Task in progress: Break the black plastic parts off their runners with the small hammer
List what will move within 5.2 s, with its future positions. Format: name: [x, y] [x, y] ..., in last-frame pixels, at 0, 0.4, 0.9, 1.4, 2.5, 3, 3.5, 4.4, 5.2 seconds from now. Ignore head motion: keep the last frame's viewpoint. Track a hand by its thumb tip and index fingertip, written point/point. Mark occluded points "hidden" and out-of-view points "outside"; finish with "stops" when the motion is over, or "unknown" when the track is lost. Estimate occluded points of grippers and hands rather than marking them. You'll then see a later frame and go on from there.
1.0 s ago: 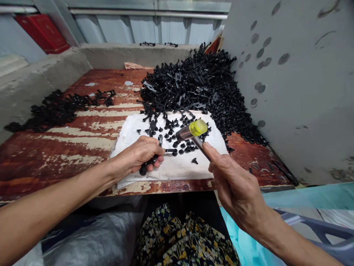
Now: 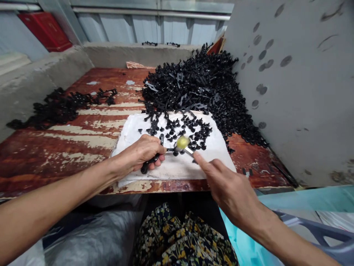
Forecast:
small hammer with yellow tip: [191, 154] [205, 154] [191, 154] [206, 149] [211, 147] [214, 148] [217, 148] [206, 156] [200, 157]
black plastic linkage part: [158, 154] [157, 153] [158, 148] [157, 147] hidden hidden hidden hidden hidden
black plastic linkage part: hidden hidden hidden hidden hidden hidden [180, 153] [192, 162] [177, 174]
left hand: [166, 153]/[160, 152] [165, 152]/[160, 151] [167, 149]/[162, 147] [167, 149]/[161, 150] [83, 83]/[73, 78] [151, 125]/[153, 121] [178, 147]/[172, 140] [202, 167]/[194, 169] [190, 166]/[180, 168]
right hand: [214, 173]/[197, 151] [214, 171]/[203, 149] [211, 172]/[195, 151] [216, 173]/[204, 146] [215, 156]/[208, 146] unknown

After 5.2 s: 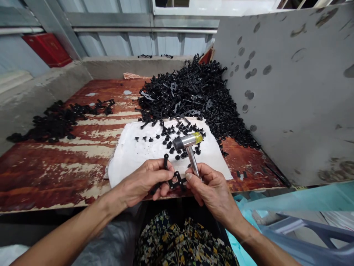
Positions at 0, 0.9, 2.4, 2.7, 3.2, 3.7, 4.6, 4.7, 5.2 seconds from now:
small hammer with yellow tip: [193, 162] [208, 154] [210, 159] [210, 159] [210, 159] [209, 159] [195, 155] [195, 156] [199, 157]
black plastic linkage part: [171, 180] [167, 159] stops
left hand: [182, 172]/[174, 174] [175, 157]/[166, 154] [172, 155]/[167, 152] stops
right hand: [185, 173]/[187, 178] [200, 164]/[199, 166] [203, 166]/[202, 169] [203, 167]/[201, 169] [203, 166]/[202, 169] [203, 166]/[200, 168] [216, 174]/[199, 151] [215, 174]/[199, 151] [211, 171]/[198, 153]

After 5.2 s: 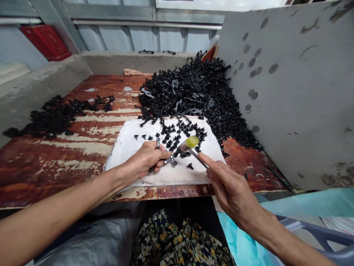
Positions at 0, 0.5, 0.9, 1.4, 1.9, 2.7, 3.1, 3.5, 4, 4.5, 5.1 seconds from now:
small hammer with yellow tip: [199, 157] [194, 150] [187, 150] [208, 156] [208, 156] [191, 150] [194, 139] [183, 147] [183, 151] [186, 158] [198, 158]
black plastic linkage part: [166, 158] [173, 167] [171, 173] [164, 159] [164, 159] [164, 160] [163, 159] [162, 160] [161, 163] [183, 182] [173, 170]
left hand: [171, 154]/[164, 151] [171, 164]/[166, 163] [171, 166]/[167, 174] [164, 152]/[162, 157] [164, 151]/[163, 157] [164, 154]/[159, 157] [164, 154]/[157, 157] [163, 155]/[158, 158] [166, 156]/[162, 159] unknown
right hand: [212, 172]/[198, 154] [186, 162]/[187, 162] [184, 163]/[181, 165] [202, 164]/[201, 167] [202, 164]/[200, 166] [202, 163]/[188, 145] [205, 160]/[186, 141] [203, 164]/[184, 143] [201, 165]/[184, 148] [183, 169]/[189, 173] [194, 166]/[196, 177]

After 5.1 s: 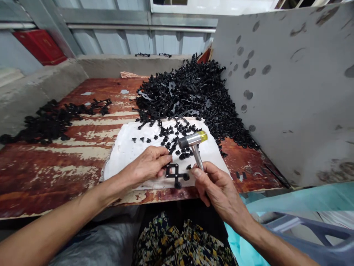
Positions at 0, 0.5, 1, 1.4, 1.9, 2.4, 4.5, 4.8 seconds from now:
small hammer with yellow tip: [198, 159] [214, 154] [213, 154] [213, 154] [198, 151] [197, 144] hidden [210, 152]
black plastic linkage part: [174, 172] [173, 167] [173, 168] [172, 167] [170, 166] [169, 165] [173, 168] [173, 168]
left hand: [175, 157]/[168, 166] [179, 156]/[171, 163] [178, 156]/[172, 163] [178, 156]/[172, 164] [173, 156]/[164, 160] [174, 156]/[164, 160] [181, 162]/[171, 172] [181, 163]/[170, 173]
right hand: [194, 168]/[197, 178] [208, 162]/[212, 173] [208, 161]/[212, 173] [208, 162]/[211, 173] [209, 163]/[196, 146] [212, 164]/[197, 142] unknown

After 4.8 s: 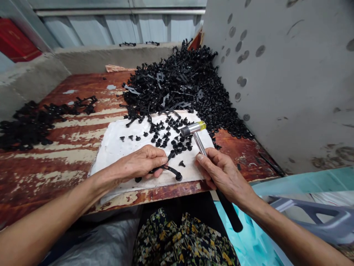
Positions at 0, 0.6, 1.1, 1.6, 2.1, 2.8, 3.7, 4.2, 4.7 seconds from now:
small hammer with yellow tip: [201, 147] [193, 150] [184, 153] [195, 148] [196, 153] [202, 148] [197, 152] [204, 145] [207, 146]
black plastic linkage part: [163, 167] [161, 165] [161, 166] [161, 165] [161, 163] [159, 161] [155, 159] hidden hidden
left hand: [170, 161]/[160, 172] [169, 162]/[155, 171] [169, 163]/[155, 169] [167, 163]/[153, 170] [162, 161]/[150, 160] [162, 160]/[150, 159] [160, 157]/[145, 164] [91, 108]/[90, 107] [115, 103]/[114, 102]
right hand: [197, 154]/[202, 164] [204, 164]/[189, 144] [209, 170]/[188, 147] [209, 166]/[191, 143] [211, 170]/[192, 147] [213, 168]/[195, 144] [209, 165]/[195, 148] [201, 152]/[203, 152] [202, 153]/[203, 154]

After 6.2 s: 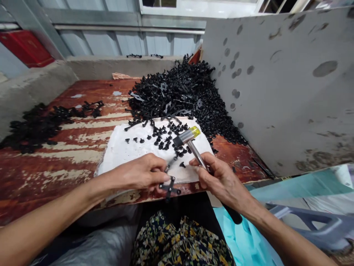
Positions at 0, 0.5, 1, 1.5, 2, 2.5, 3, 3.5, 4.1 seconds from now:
small hammer with yellow tip: [197, 154] [188, 152] [200, 155] [200, 155] [199, 155] [198, 156] [188, 160] [193, 161] [200, 156]
black plastic linkage part: [168, 183] [154, 166] [164, 161] [164, 161] [165, 160] [165, 160] [164, 161] [164, 162] [158, 162]
left hand: [175, 181]/[162, 184] [160, 167]/[155, 164] [169, 161]/[161, 158] [168, 159]/[162, 158] [168, 159]/[163, 157] [169, 159]/[163, 156] [170, 159]/[162, 156] [168, 160]/[163, 157] [166, 155]/[160, 161]
right hand: [195, 170]/[194, 171] [183, 163]/[179, 162] [194, 166]/[190, 168] [194, 165]/[191, 168] [194, 165]/[191, 168] [195, 167]/[191, 167] [208, 177]/[190, 157] [210, 179]/[196, 157] [209, 168]/[198, 151]

